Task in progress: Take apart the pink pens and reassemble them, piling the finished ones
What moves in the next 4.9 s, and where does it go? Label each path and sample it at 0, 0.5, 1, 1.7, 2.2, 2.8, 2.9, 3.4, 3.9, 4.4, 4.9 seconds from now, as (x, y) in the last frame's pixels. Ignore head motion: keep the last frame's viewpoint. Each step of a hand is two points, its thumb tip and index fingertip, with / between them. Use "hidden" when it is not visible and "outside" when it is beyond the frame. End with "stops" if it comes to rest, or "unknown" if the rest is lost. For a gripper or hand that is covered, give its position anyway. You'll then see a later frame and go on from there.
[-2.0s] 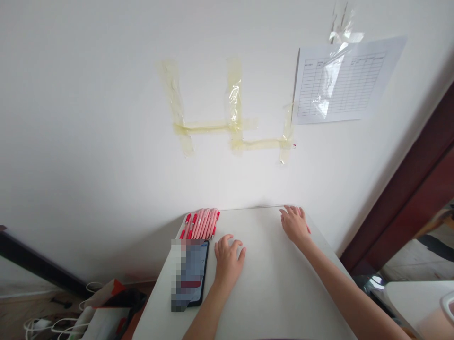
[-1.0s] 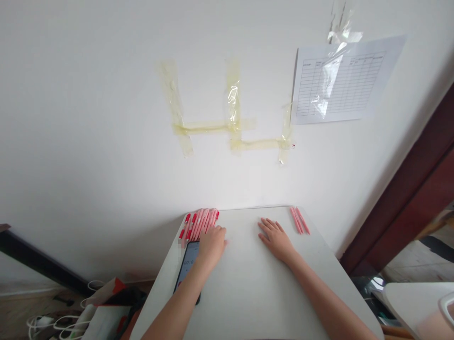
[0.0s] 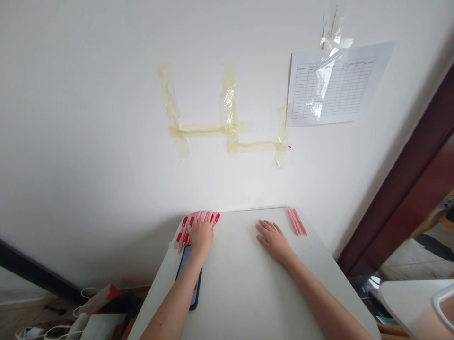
left hand: (209, 227)/(209, 226) (210, 227)/(210, 225) (214, 225)/(216, 223) (240, 247)/(243, 248) (240, 247)/(241, 247) (237, 244)/(238, 243) (236, 244)/(238, 244) (232, 245)/(238, 247) stops

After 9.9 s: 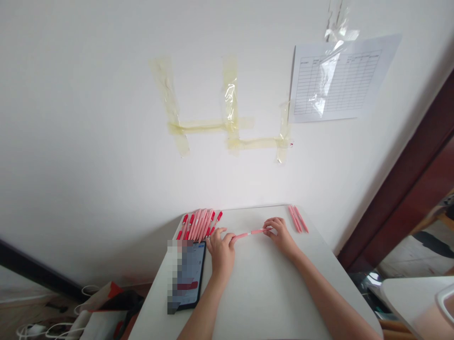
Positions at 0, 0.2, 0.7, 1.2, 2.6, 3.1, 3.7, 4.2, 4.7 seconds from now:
white pen refill: (250, 233) (249, 233) (248, 231) (247, 230) (252, 236) (250, 232) (244, 226) (236, 228) (236, 228)

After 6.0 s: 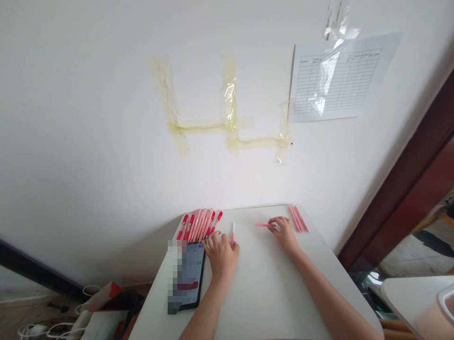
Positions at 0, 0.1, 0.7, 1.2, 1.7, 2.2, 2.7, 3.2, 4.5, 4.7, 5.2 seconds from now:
pink pen barrel: (263, 225) (263, 225) (255, 239) (254, 240) (255, 239) (259, 232) (259, 231) (259, 231) (256, 238) stops
left hand: (232, 241)/(229, 242) (232, 241)/(229, 241) (243, 247)/(246, 248) (244, 247)/(246, 247) (242, 246)/(245, 247) (239, 243)/(240, 246) (237, 242)/(238, 244) (236, 241)/(237, 244) (242, 248)/(244, 247) stops
right hand: (269, 225)/(268, 225) (269, 225)/(268, 225) (262, 235)/(259, 235) (262, 236)/(257, 236) (263, 235)/(259, 235) (264, 231)/(263, 230) (264, 231)/(262, 230) (264, 232)/(263, 230) (263, 235)/(259, 235) stops

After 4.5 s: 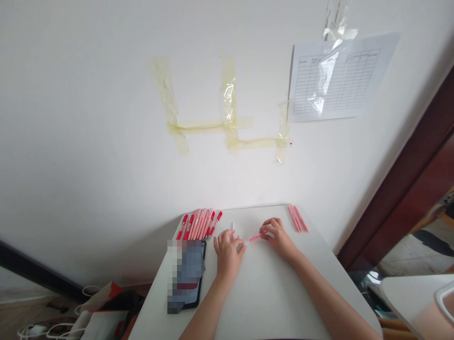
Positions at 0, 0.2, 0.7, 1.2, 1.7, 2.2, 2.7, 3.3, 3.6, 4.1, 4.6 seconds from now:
left hand: (242, 248)/(244, 246) (242, 248)/(245, 247) (243, 247)/(245, 247) (244, 247)/(246, 247) (244, 248)/(246, 247) (242, 246)/(245, 247) (241, 245)/(243, 246) (241, 244)/(242, 245) (241, 245)/(242, 245) (240, 244)/(241, 244) (232, 239)/(232, 238)

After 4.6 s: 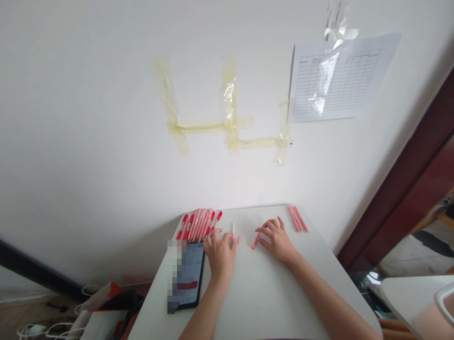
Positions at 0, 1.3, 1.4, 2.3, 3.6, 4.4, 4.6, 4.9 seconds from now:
pink pen front section: (233, 239) (238, 237) (240, 239) (244, 240) (237, 234) (228, 237) stops
white pen refill: (233, 228) (244, 227) (246, 230) (253, 233) (256, 227) stops
right hand: (260, 239)/(255, 233) (260, 235)/(255, 227) (261, 234)/(255, 227) (264, 229)/(260, 229) (268, 226)/(265, 226) stops

